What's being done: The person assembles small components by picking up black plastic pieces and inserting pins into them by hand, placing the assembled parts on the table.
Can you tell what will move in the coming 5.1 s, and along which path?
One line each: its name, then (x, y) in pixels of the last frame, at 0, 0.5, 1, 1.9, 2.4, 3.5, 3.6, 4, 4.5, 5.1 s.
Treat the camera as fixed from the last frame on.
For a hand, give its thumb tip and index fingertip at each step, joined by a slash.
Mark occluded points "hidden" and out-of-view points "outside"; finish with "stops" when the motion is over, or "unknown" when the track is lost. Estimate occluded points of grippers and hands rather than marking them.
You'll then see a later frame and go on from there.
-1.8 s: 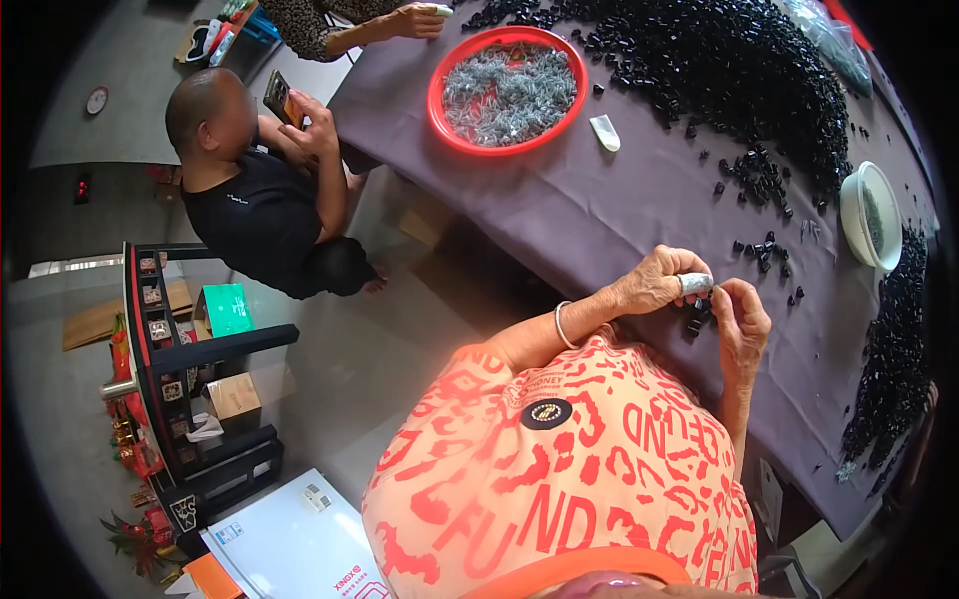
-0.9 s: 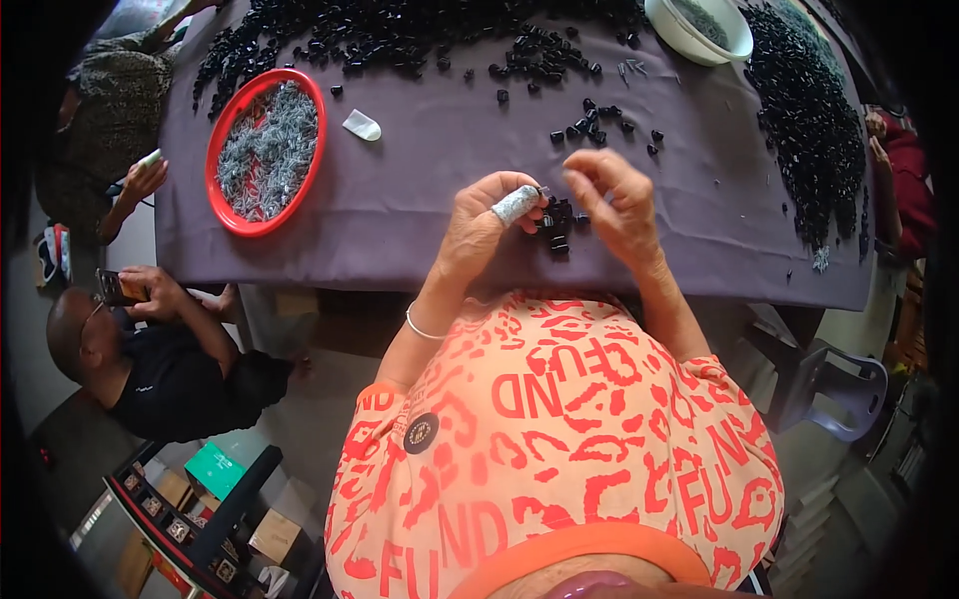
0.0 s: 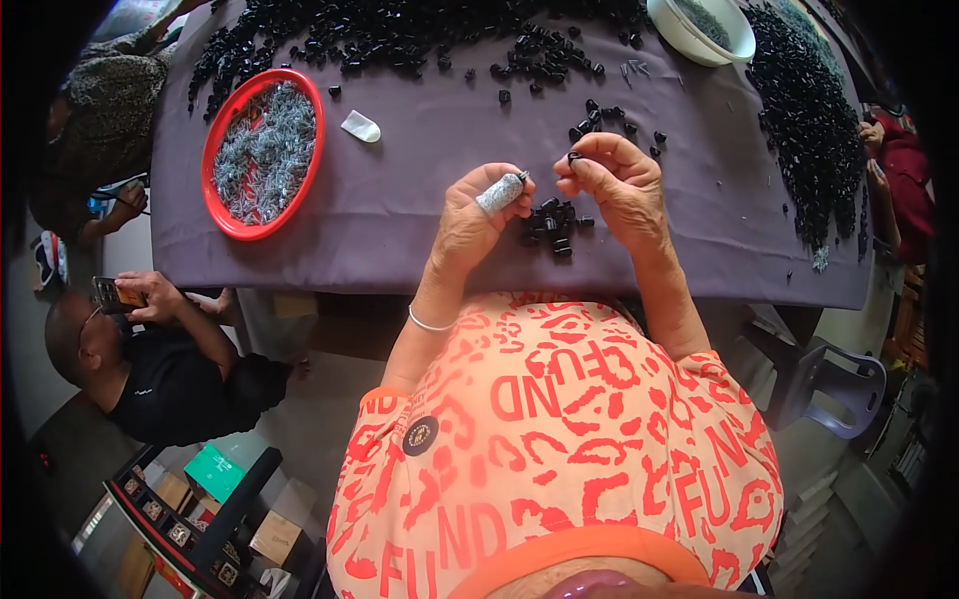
small black plastic piece with pin: (523, 175) (544, 192) (555, 204) (552, 196) (526, 164) hidden hidden hidden hidden hidden
small black plastic cap: (572, 157) (578, 188) (566, 205) (557, 196) (530, 165) hidden hidden hidden hidden hidden
left hand: (506, 182)/(517, 173) (532, 194)/(540, 189) (544, 210)/(549, 199) (543, 209)/(547, 193) (514, 171)/(521, 162) (535, 170)/(541, 169) (535, 170)/(540, 171) (530, 191)/(534, 186) (529, 198)/(521, 167) (542, 189)/(540, 185)
right hand: (579, 163)/(571, 145) (582, 197)/(584, 176) (574, 217)/(574, 200) (564, 204)/(563, 189) (543, 172)/(536, 161) (553, 176)/(541, 140) (550, 178)/(536, 140) (495, 181)/(483, 160) (476, 171)/(462, 145) (541, 90)/(541, 76)

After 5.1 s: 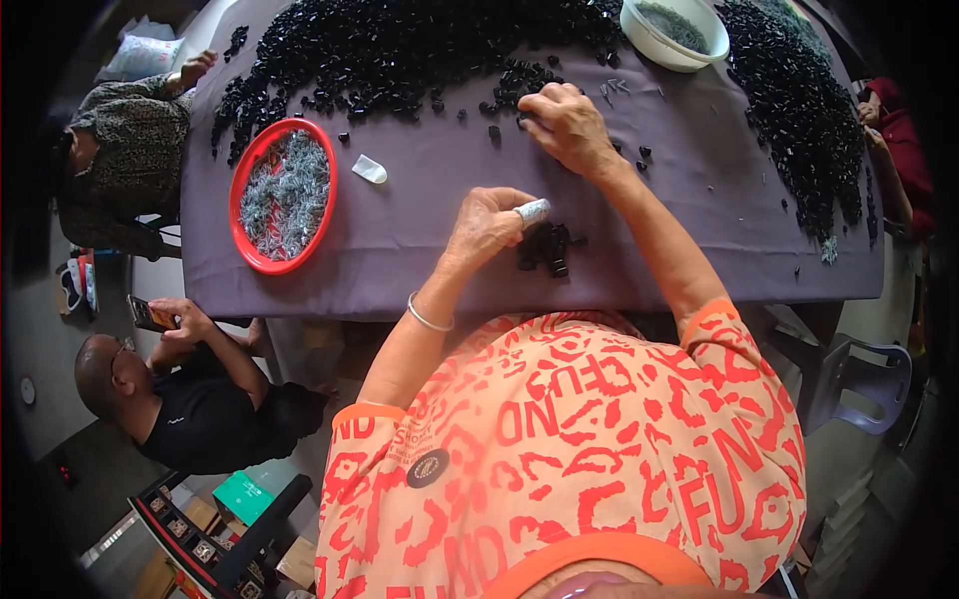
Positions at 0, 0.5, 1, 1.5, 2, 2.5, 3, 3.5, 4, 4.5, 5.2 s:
small black plastic piece: hidden hidden (563, 186) (554, 183) (544, 180) (538, 195) (534, 204) (532, 206) (523, 201) (527, 200) (534, 200)
thin grey pin: hidden hidden (602, 88) (603, 162) (572, 179) (547, 195) (539, 204) (535, 208) (528, 199) (533, 199) (540, 199)
small black plastic cap: hidden hidden hidden hidden hidden hidden hidden hidden (582, 164) (578, 163) (566, 192)
left hand: (538, 213)/(537, 210) (538, 228)/(533, 209) (529, 219)/(529, 206) (556, 190)/(547, 170) (536, 185)/(537, 178) (528, 200)/(532, 191) (524, 209)/(526, 200) (522, 211)/(526, 201) (507, 203)/(513, 194) (509, 204)/(516, 195) (523, 205)/(525, 194)
right hand: (528, 120)/(527, 106) (560, 161)/(560, 154) (600, 106)/(605, 104) (609, 166)/(611, 160) (581, 183)/(583, 176) (556, 196)/(556, 188) (547, 206)/(545, 198) (543, 209)/(544, 204) (593, 171)/(588, 160) (577, 172)/(576, 155) (569, 199)/(566, 188)

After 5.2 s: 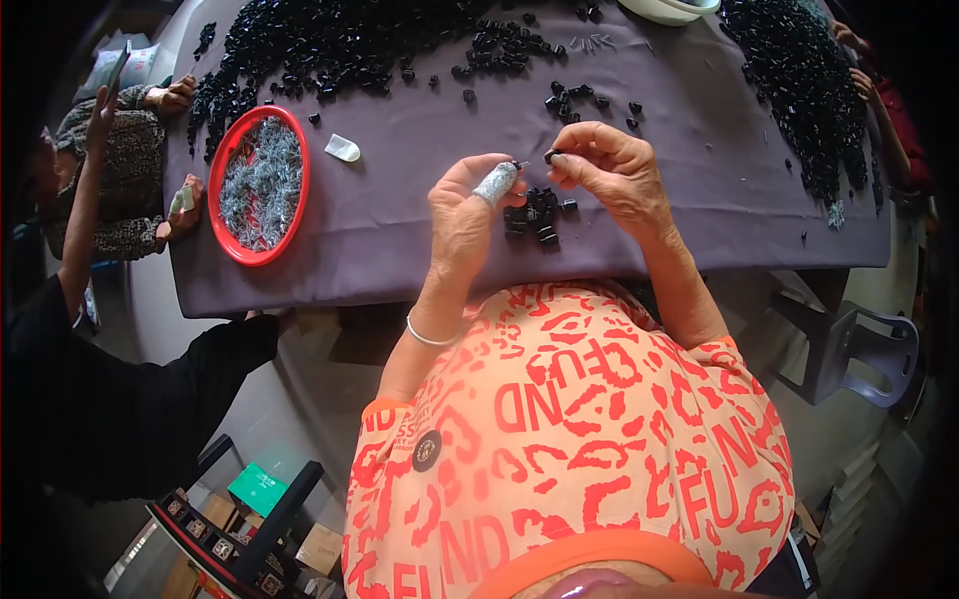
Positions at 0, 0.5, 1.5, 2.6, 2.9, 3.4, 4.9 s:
small black plastic cap: (551, 154) (540, 168) (529, 165) hidden hidden hidden hidden
left hand: (505, 171)/(508, 160) (518, 179)/(516, 164) (504, 163)/(511, 150) (502, 179)/(494, 154) (499, 179)/(491, 155) (522, 169)/(525, 173) (599, 65)/(602, 52)
right hand: (555, 161)/(551, 150) (545, 177)/(542, 163) (540, 164)/(527, 151) (443, 179)/(438, 150) (446, 192)/(447, 172) (623, 124)/(624, 112) (605, 137)/(608, 127)

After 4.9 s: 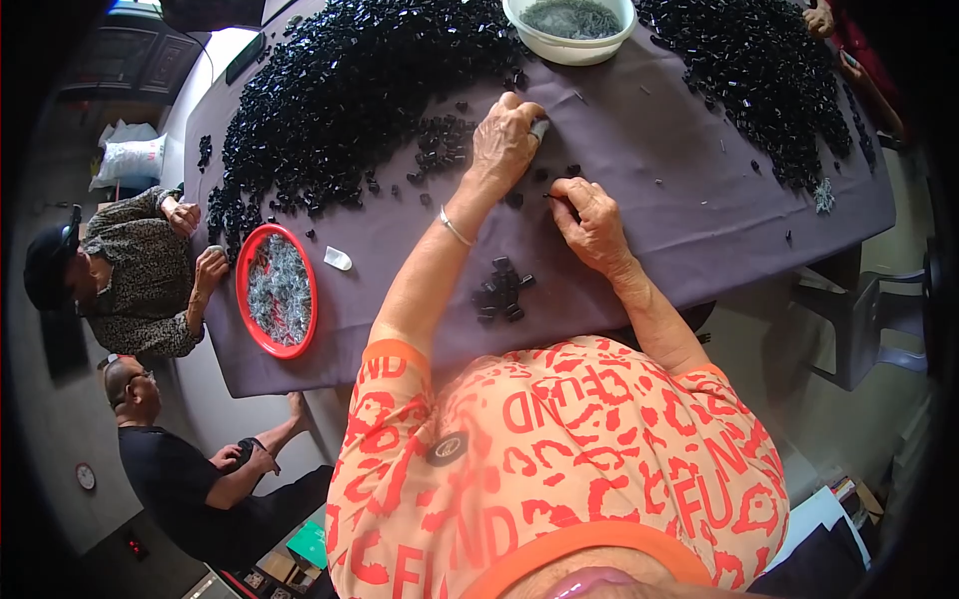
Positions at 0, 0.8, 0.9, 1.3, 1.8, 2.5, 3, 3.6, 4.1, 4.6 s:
small black plastic piece: (548, 196) (528, 221) (525, 225) (510, 221) (503, 214) (493, 205) (499, 230) (481, 237) (492, 236) (499, 257)
thin grey pin: hidden hidden hidden hidden (535, 146) (535, 146) (535, 146) (535, 129) (491, 236) (497, 259)
left hand: (540, 128)/(541, 113) (513, 225)/(528, 220) (509, 229)/(524, 226) (498, 226)/(512, 220) (444, 236)/(446, 229) (477, 229)/(488, 217) (479, 238)/(493, 228) (467, 245)/(473, 234) (483, 247)/(487, 235) (488, 271)/(489, 255)
right hand: (556, 201)/(555, 193) (538, 234)/(536, 224) (533, 240)/(530, 232) (524, 227)/(515, 217) (560, 205)/(552, 196) (500, 213)/(495, 205) (516, 219)/(511, 203) (547, 144)/(537, 137) (508, 237)/(502, 223) (513, 259)/(510, 251)

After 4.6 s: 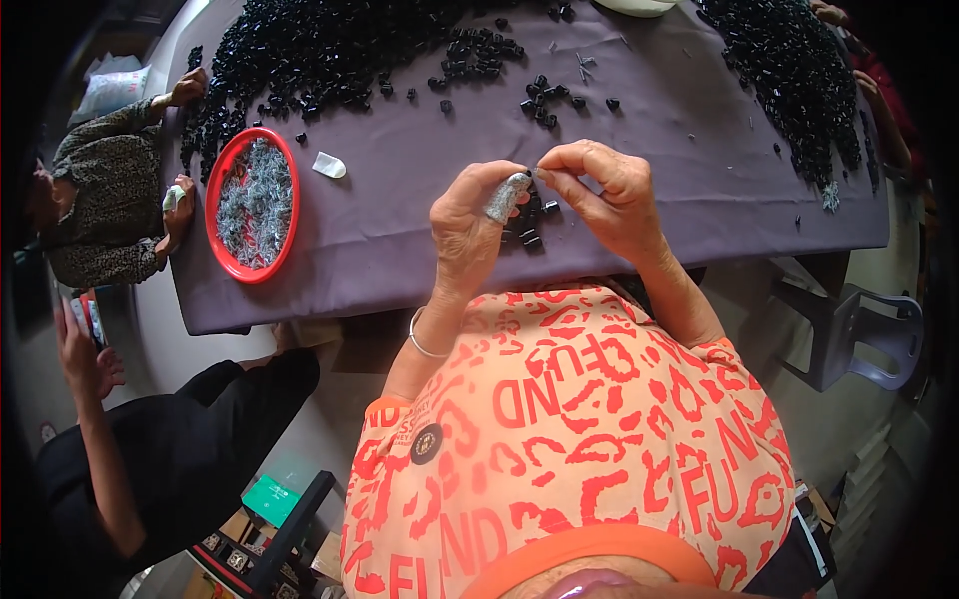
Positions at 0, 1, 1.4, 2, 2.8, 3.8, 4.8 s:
small black plastic piece: (529, 174) (521, 187) (519, 189) (515, 180) (505, 175) (532, 228) (520, 250)
thin grey pin: (535, 171) (523, 193) (521, 194) (519, 177) (510, 172) (537, 233) hidden
small black plastic cap: hidden hidden hidden hidden (552, 132) (547, 224) (527, 246)
left hand: (515, 187)/(517, 171) (513, 201)/(515, 185) (513, 204)/(516, 191) (499, 186)/(505, 175) (492, 186)/(499, 174) (519, 241)/(522, 221) (509, 262)/(513, 247)
right hand: (548, 176)/(547, 167) (535, 197)/(532, 186) (528, 198)/(528, 188) (532, 172)/(529, 159) (558, 137)/(544, 120) (553, 239)/(553, 223) (543, 254)/(532, 241)

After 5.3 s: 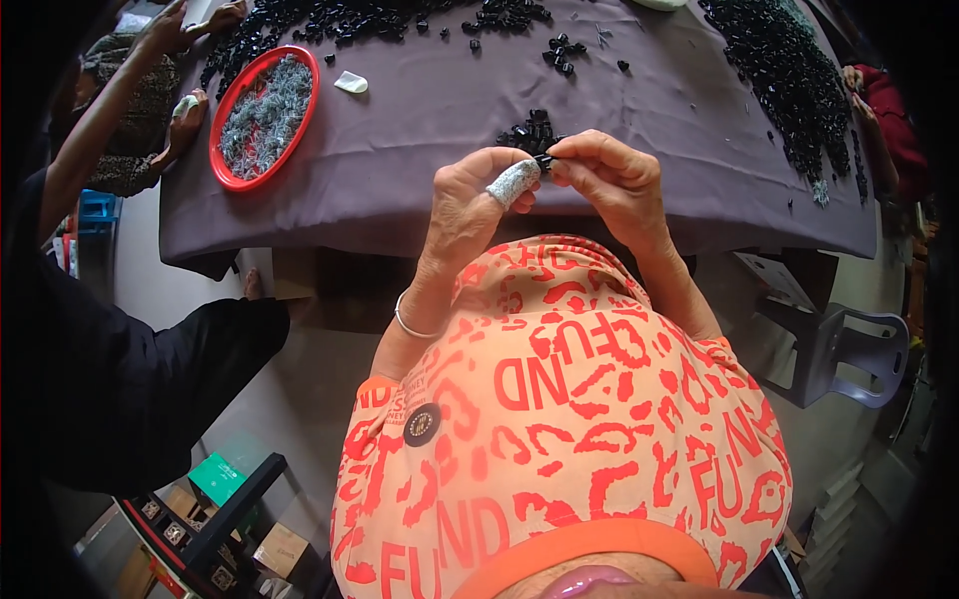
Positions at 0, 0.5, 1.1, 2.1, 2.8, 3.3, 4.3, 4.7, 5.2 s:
small black plastic piece: (538, 160) (557, 155) (566, 138) (506, 117) hidden hidden hidden hidden hidden
small black plastic cap: (545, 159) (563, 156) (572, 140) (511, 116) (505, 109) hidden hidden hidden hidden
left hand: (529, 171)/(533, 161) (549, 163)/(551, 155) (560, 147)/(561, 144) (498, 130)/(500, 114) (486, 117)/(484, 106) (500, 112)/(495, 123) (491, 109)/(489, 98) (500, 110)/(503, 114) (467, 128)/(476, 111)
right hand: (561, 170)/(551, 153) (574, 168)/(568, 147) (581, 150)/(576, 132) (517, 120)/(513, 106) (515, 115)/(506, 78) (507, 125)/(495, 91) (458, 120)/(443, 91) (496, 76)/(471, 77) (513, 172)/(512, 101)

